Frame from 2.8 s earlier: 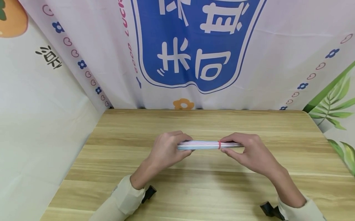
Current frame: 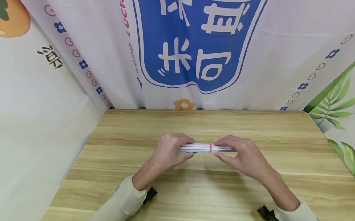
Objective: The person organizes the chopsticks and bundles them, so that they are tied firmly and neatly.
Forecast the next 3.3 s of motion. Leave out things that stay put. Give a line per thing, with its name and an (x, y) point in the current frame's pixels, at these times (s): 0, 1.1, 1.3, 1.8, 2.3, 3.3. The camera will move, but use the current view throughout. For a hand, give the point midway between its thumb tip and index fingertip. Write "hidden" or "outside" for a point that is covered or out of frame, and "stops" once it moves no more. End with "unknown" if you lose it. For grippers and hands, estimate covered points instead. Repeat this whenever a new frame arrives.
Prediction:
bundle of pastel chopsticks: (205, 148) (205, 147) (206, 146) (205, 148) (206, 151) (205, 156)
red rubber band: (210, 148) (206, 147) (207, 146) (205, 148) (206, 151) (206, 156)
left hand: (189, 148) (183, 146) (181, 146) (180, 147) (180, 151) (182, 154)
right hand: (210, 151) (231, 151) (232, 150) (231, 152) (229, 154) (224, 159)

